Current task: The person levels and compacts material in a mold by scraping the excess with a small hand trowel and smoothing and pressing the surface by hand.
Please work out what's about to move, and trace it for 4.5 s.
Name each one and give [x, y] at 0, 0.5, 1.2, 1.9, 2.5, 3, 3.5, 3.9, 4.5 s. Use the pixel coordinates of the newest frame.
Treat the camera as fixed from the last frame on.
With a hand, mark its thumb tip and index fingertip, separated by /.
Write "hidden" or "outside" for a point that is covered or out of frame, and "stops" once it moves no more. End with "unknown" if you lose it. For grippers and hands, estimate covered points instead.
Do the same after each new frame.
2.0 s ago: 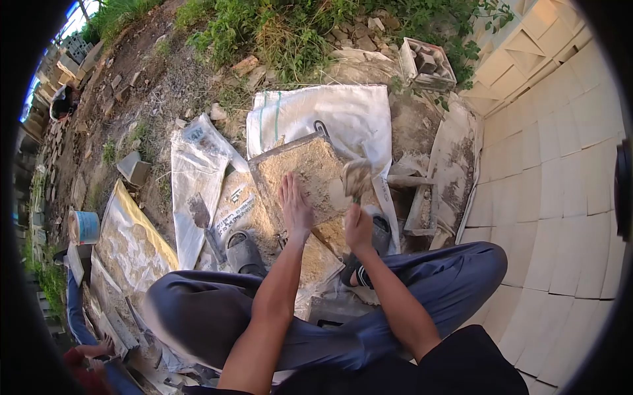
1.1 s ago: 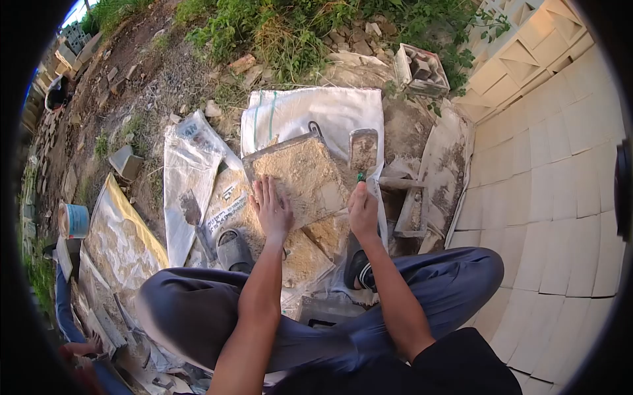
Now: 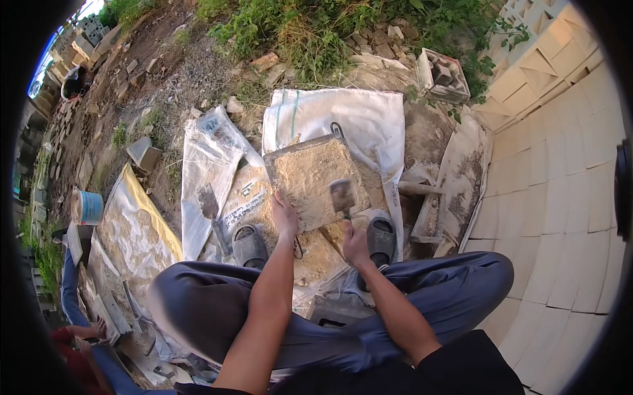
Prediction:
small hand trowel with green handle: [343, 201] [339, 201] [335, 197] [372, 185] [321, 216] [313, 215] [304, 221] [392, 150] [380, 154]
left hand: [279, 194]/[282, 198] [279, 192]/[281, 198] [278, 192]/[282, 196] [280, 194]/[280, 198] [279, 188]/[278, 192] [279, 189]/[277, 193] [279, 189]/[277, 192] [299, 193]/[277, 180] [339, 223]/[332, 202]
right hand: [350, 225]/[349, 241] [341, 223]/[342, 241] [346, 218]/[350, 237] [368, 207]/[361, 224] [329, 229]/[337, 251] [322, 233]/[327, 256] [316, 236]/[323, 256] [392, 171]/[380, 199] [383, 174]/[367, 198]

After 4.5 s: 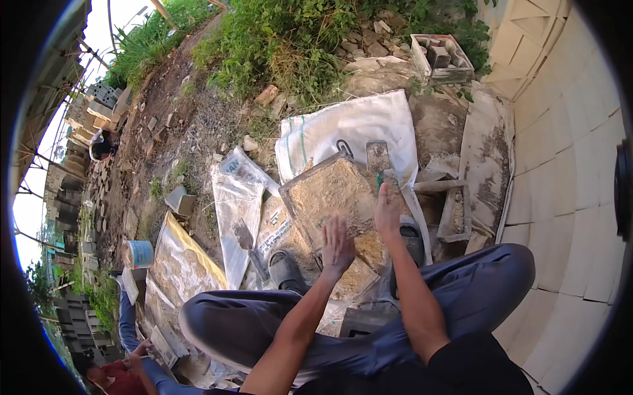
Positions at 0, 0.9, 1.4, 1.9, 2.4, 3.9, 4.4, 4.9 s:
small hand trowel with green handle: [378, 165] [378, 171] [402, 166] [391, 172] [373, 192] [348, 220] [334, 209] [351, 209]
left hand: [354, 239]/[343, 220] [338, 243]/[327, 224] [344, 177]/[328, 161] [367, 213]/[374, 206] [355, 213]/[344, 195] [303, 224]/[293, 221] stops
right hand: [383, 185]/[376, 211] [379, 194]/[373, 216] [408, 187]/[398, 214] [397, 192]/[390, 216] [380, 214]/[383, 229] [357, 237]/[366, 254] [343, 234]/[348, 245] [357, 231]/[364, 243]

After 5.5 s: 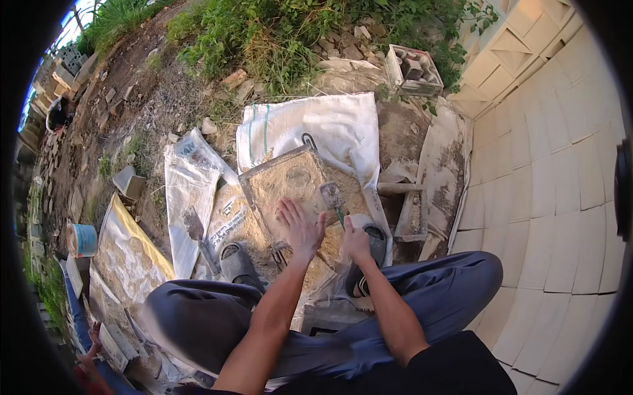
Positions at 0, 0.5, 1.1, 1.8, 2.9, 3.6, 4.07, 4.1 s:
small hand trowel with green handle: [334, 200] [347, 183] [286, 225] [353, 158] [361, 148] stops
left hand: [321, 212]/[292, 198] [304, 204]/[299, 185] [257, 209]/[258, 213] [305, 216]/[293, 198] [298, 202]/[300, 188] [277, 275]/[273, 274] [257, 264]/[246, 256] [254, 256]/[243, 246]
right hand: [345, 220]/[347, 237] [352, 205]/[346, 227] [294, 245]/[305, 262] [356, 180]/[360, 195] [344, 233]/[343, 235] [311, 276]/[318, 272] [324, 292]/[331, 294] [321, 299]/[328, 301]

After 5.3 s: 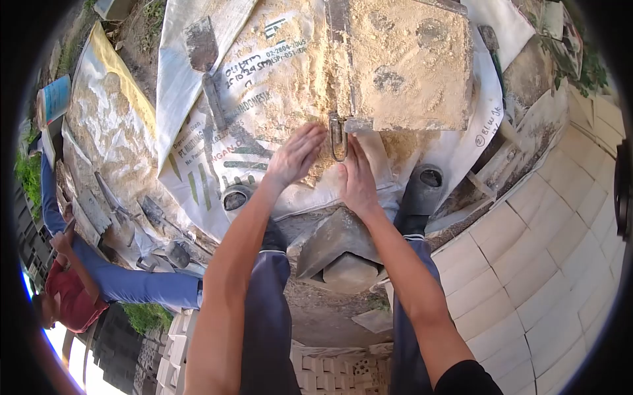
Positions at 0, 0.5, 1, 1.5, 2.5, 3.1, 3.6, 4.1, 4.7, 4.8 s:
left hand: [317, 147]/[326, 131] [331, 157]/[327, 134] [347, 167]/[354, 154] [403, 47]/[401, 39] [413, 135]/[391, 121] [422, 144]/[409, 127] [427, 144]/[420, 122] [434, 157]/[438, 150] [439, 38]/[432, 18] [419, 17]/outside
right hand: [345, 162]/[355, 136] [336, 157]/[338, 135] [382, 162]/[362, 157] [447, 65]/[420, 50] [451, 54]/[445, 37] [450, 114]/[453, 98] [446, 134]/[451, 118] [442, 162]/[432, 148] [472, 54]/[453, 43] [459, 40]/[442, 29]

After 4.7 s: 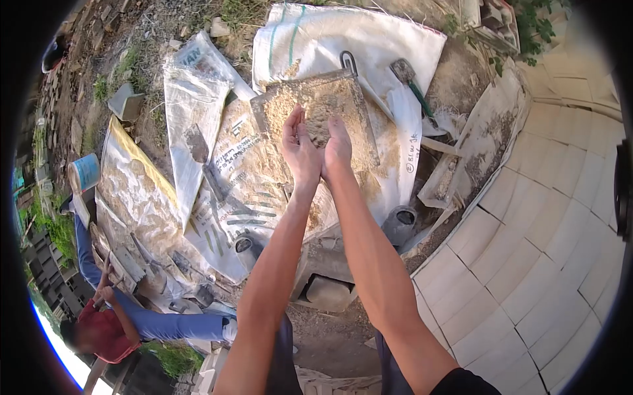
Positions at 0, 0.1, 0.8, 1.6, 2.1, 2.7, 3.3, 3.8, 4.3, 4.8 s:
small hand trowel with green handle: [410, 84] [410, 84] [410, 84] [410, 84] [410, 84] [410, 81] [423, 63] [338, 132] [321, 173] [305, 170]
left hand: [303, 125]/[299, 111] [283, 122]/[279, 109] [292, 102]/[275, 82] [293, 110]/[279, 89] [293, 101]/[278, 80] [291, 82]/[284, 72] [284, 86]/[281, 76] [297, 132]/[299, 118] [299, 181]/[295, 165] [259, 148]/[274, 139]
right hand: [337, 118]/[331, 112] [326, 113]/[323, 105] [291, 108]/[289, 85] [289, 111]/[290, 90] [298, 102]/[296, 76] [420, 89]/[423, 87] [435, 81]/[444, 80] [351, 156]/[349, 163] [327, 196]/[331, 195] [308, 193]/[313, 198]

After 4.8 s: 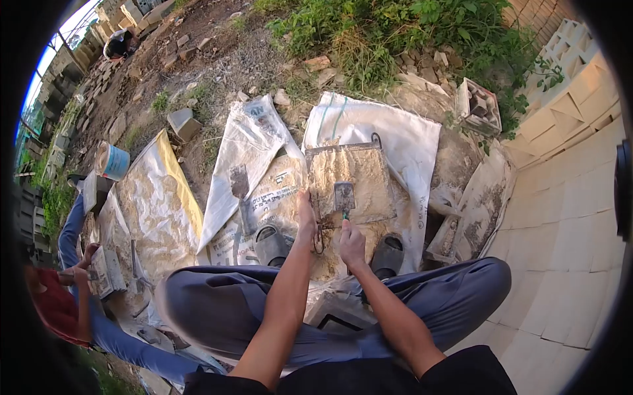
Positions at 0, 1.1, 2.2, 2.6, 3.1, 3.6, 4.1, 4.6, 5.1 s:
small hand trowel with green handle: [344, 202] [332, 204] [338, 213] [334, 212] [345, 200] [356, 213] [369, 211] [369, 201] [359, 194]
left hand: [301, 191]/[312, 191] [296, 205]/[309, 193] [297, 204]/[307, 194] [299, 205]/[309, 193] [298, 204]/[303, 194] [326, 195]/[308, 193] [325, 196]/[309, 196] stops
right hand: [344, 221]/[344, 232] [335, 224]/[338, 233] [343, 228]/[348, 240] [338, 227]/[344, 235] [348, 221]/[349, 234] [360, 227]/[364, 239] [373, 222]/[375, 233] [372, 217]/[373, 228] [359, 216]/[358, 226]

